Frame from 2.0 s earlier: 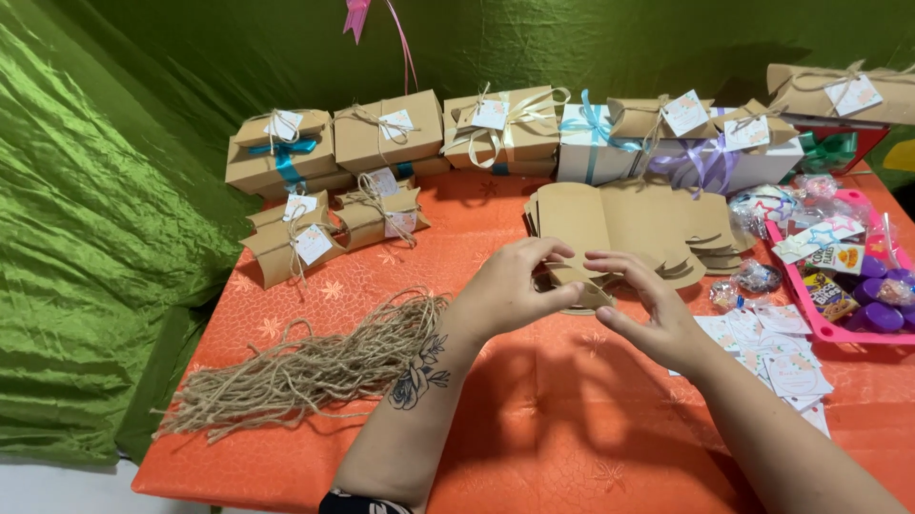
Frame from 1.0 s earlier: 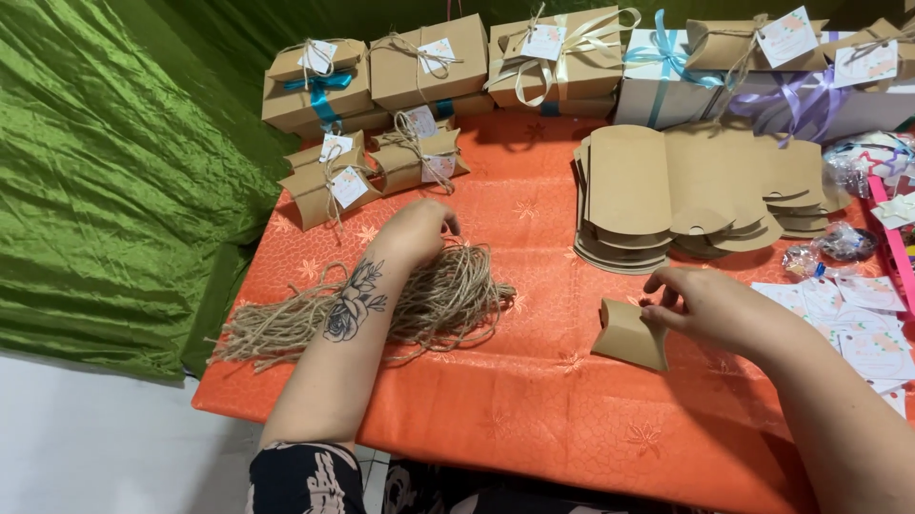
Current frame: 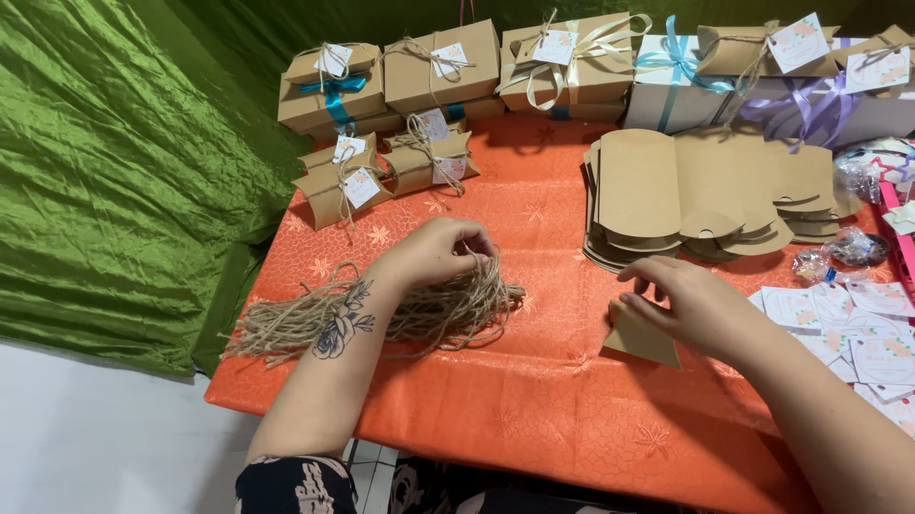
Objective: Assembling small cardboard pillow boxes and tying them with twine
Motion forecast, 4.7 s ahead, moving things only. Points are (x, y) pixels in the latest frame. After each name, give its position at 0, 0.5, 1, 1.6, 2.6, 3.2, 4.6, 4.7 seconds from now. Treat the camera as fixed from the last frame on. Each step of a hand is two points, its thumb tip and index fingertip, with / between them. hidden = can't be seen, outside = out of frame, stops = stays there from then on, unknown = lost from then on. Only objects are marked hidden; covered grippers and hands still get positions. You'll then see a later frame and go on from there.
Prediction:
strand of jute twine: hidden (495, 260) (501, 238) (683, 156) (639, 200) (624, 223) (633, 243) (628, 242)
left hand: (484, 261)/(490, 259) (492, 268)/(479, 266) (442, 278)/(446, 267) (540, 154)/(547, 158) (644, 153)/(669, 147) (644, 156)/(648, 143) (660, 182)/(670, 163) (656, 178)/(665, 165)
right hand: (626, 299)/(624, 286) (496, 288)/(496, 263) (547, 235)/(543, 245) (866, 125)/(865, 134) (642, 238)/(657, 267) (639, 238)/(641, 210) (673, 313)/(699, 294) (654, 369)/(659, 331)

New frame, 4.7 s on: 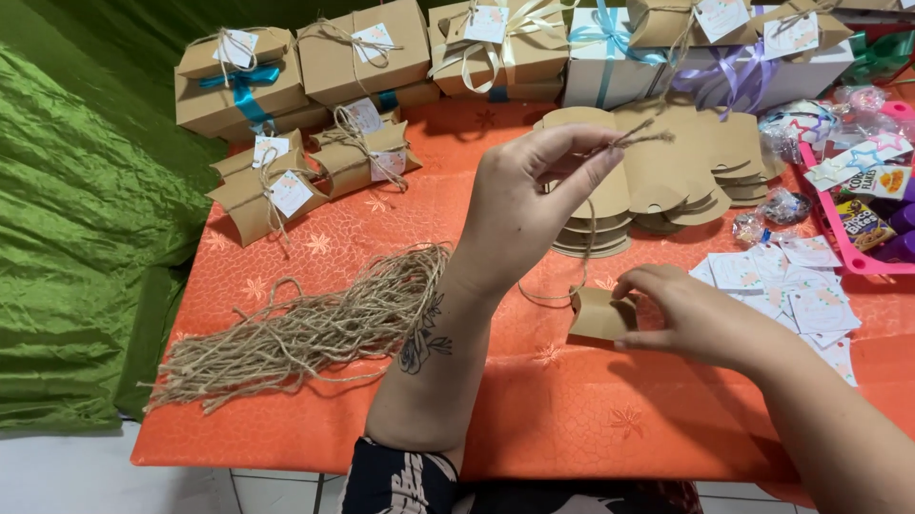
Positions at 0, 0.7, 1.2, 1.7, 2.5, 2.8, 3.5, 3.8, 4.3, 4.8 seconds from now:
small kraft pillow box: (603, 316) (543, 289) (554, 293) (552, 300) (569, 296) (569, 296) (572, 289) (568, 285) (577, 288) (577, 288)
strand of jute twine: (590, 231) (602, 155) (606, 158) (577, 231) (579, 229) (582, 213) (549, 197) (562, 201) (547, 213) (536, 244)
left hand: (614, 160)/(622, 145) (616, 167)/(624, 144) (618, 172)/(626, 150) (606, 170)/(621, 145) (589, 176)/(614, 149) (562, 167)/(594, 141) (494, 113)/(509, 109) (540, 130)/(555, 119) (529, 134)/(534, 123) (498, 175)/(506, 176)
right hand: (619, 348)/(620, 310) (554, 314)/(531, 245) (564, 319)/(552, 261) (577, 318)/(552, 281) (594, 311)/(562, 243) (587, 318)/(561, 268) (581, 322)/(585, 263) (569, 308)/(548, 267) (585, 254)/(587, 290) (596, 259)/(600, 285)

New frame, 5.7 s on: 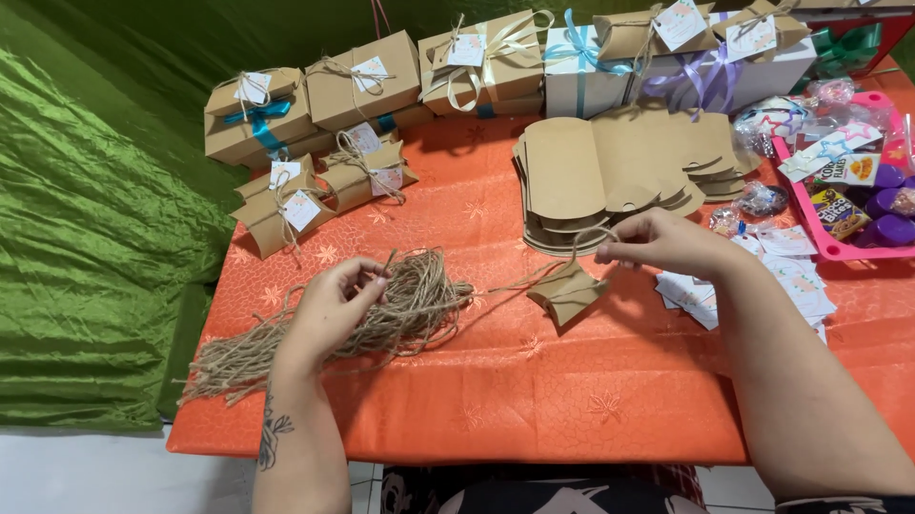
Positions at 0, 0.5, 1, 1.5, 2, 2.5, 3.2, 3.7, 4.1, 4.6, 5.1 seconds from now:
small kraft pillow box: (568, 293) (569, 292) (571, 289) (578, 294) (579, 292) (579, 287) (578, 299) (582, 312) (583, 296) (572, 252) (556, 227)
strand of jute twine: (536, 274) (582, 285) (602, 265) (645, 261) (593, 302) (585, 280) (576, 288) (578, 299) (575, 290) (565, 246) (547, 217)
left hand: (380, 284)/(391, 276) (538, 284)/(519, 272) (544, 264)/(552, 260) (564, 283)/(571, 278) (578, 317)/(571, 278) (563, 314)/(565, 284) (549, 286)/(549, 288) (572, 330)/(545, 311) (556, 309)/(536, 304) (545, 260)/(550, 261) (519, 235)/(531, 238)
right hand: (601, 255)/(608, 270) (619, 242)/(607, 252) (662, 242)/(666, 234) (679, 182)/(694, 211) (615, 316)/(613, 297) (601, 272)/(586, 248) (596, 284)/(599, 285) (596, 294)/(600, 299) (600, 288)/(614, 301) (594, 245)/(592, 265) (590, 228)/(566, 226)

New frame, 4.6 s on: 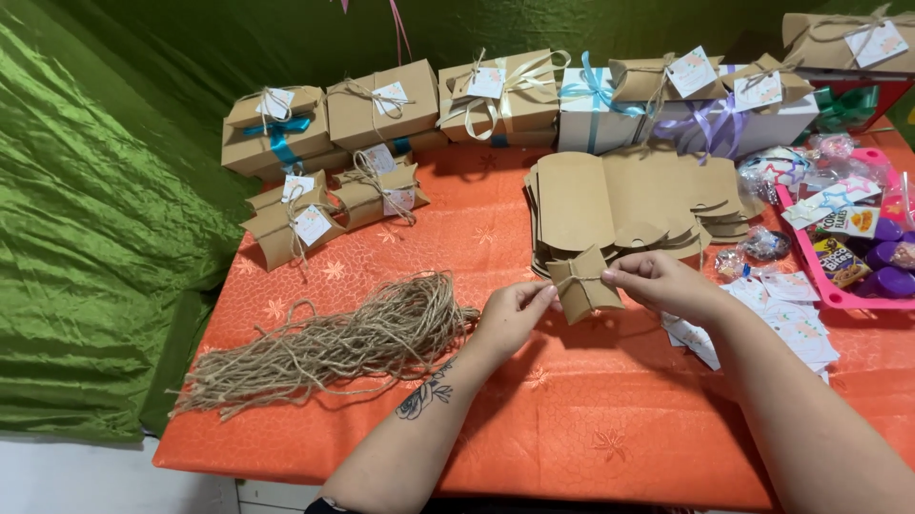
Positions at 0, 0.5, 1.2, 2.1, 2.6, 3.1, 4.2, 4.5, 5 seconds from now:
small kraft pillow box: (583, 284) (569, 259) (555, 287) (562, 290) (561, 304) (580, 320) (570, 327) (567, 328) (570, 337)
strand of jute twine: (578, 278) (561, 248) (549, 276) (557, 278) (565, 293) (580, 311) (608, 293) (615, 301) (594, 327)
left hand: (557, 291)/(561, 292) (532, 264)/(544, 268) (556, 299)/(559, 290) (558, 298)/(556, 290) (556, 306)/(552, 299) (541, 344)/(569, 287) (562, 349)/(557, 301) (577, 353)/(563, 287) (579, 306)/(590, 302)
right hand: (607, 279)/(604, 299) (606, 262)/(581, 259) (578, 291)/(568, 293) (572, 310)/(547, 268) (569, 357)/(554, 264) (593, 356)/(574, 294) (638, 242)/(620, 254) (612, 272)/(596, 278) (685, 284)/(684, 282)

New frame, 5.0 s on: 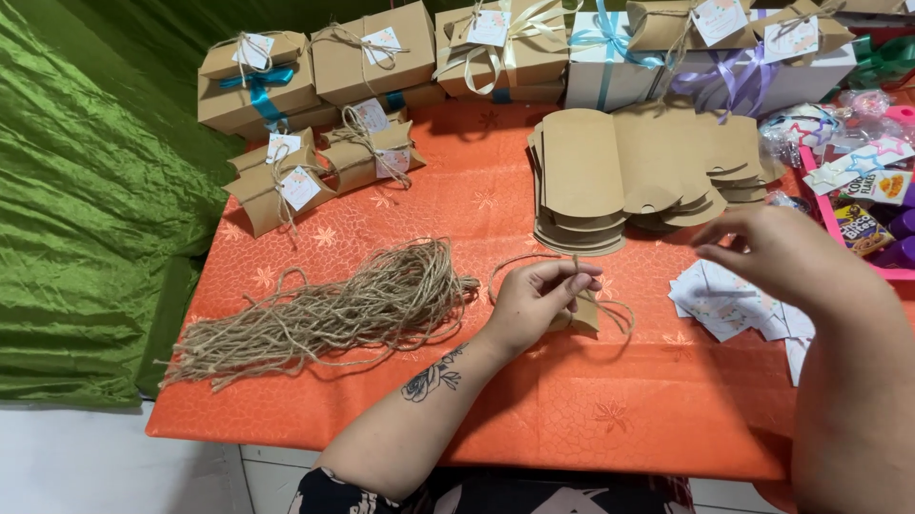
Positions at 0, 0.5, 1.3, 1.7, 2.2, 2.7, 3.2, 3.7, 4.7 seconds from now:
strand of jute twine: (600, 300) (598, 299) (596, 303) (594, 304) (589, 305) (582, 305) (582, 298) (599, 268) (609, 280)
left hand: (585, 277)/(597, 273) (569, 264)/(587, 252) (573, 266)/(583, 260) (581, 276)/(582, 267) (587, 279)/(590, 275) (584, 279)/(583, 275) (580, 284)/(583, 275) (584, 290)/(584, 285) (582, 296)/(577, 291)
right hand: (699, 254)/(697, 252) (733, 276)/(729, 253) (611, 268)/(610, 249) (606, 268)/(602, 251) (609, 262)/(596, 263) (599, 275)/(586, 272) (597, 275)/(593, 271) (656, 214)/(659, 221) (632, 242)/(628, 248)

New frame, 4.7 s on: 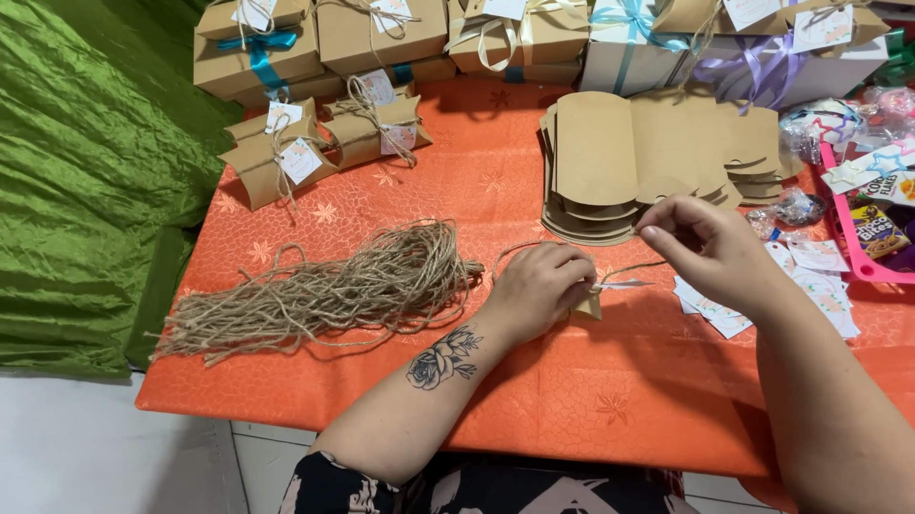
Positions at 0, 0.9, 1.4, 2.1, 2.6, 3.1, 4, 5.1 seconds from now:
strand of jute twine: (622, 270) (596, 288) (585, 255) (567, 252) (578, 260) (579, 268) (574, 283) (573, 283)
white floral gift tag: (623, 284) (647, 287) (642, 294) (639, 279) (636, 267) (629, 278) (601, 271) (608, 275)
left hand: (592, 286)/(587, 280) (498, 256)/(513, 254) (587, 264)/(584, 215) (551, 237)/(548, 243) (567, 246)/(564, 249) (522, 216)/(518, 228) (548, 289)/(547, 273) (533, 283)/(541, 270)
right hand: (648, 232)/(643, 238) (644, 232)/(636, 220) (599, 258)/(604, 232) (597, 247)/(577, 224) (599, 262)/(603, 271) (651, 277)/(653, 295) (613, 297)/(621, 287) (632, 292)/(605, 256)

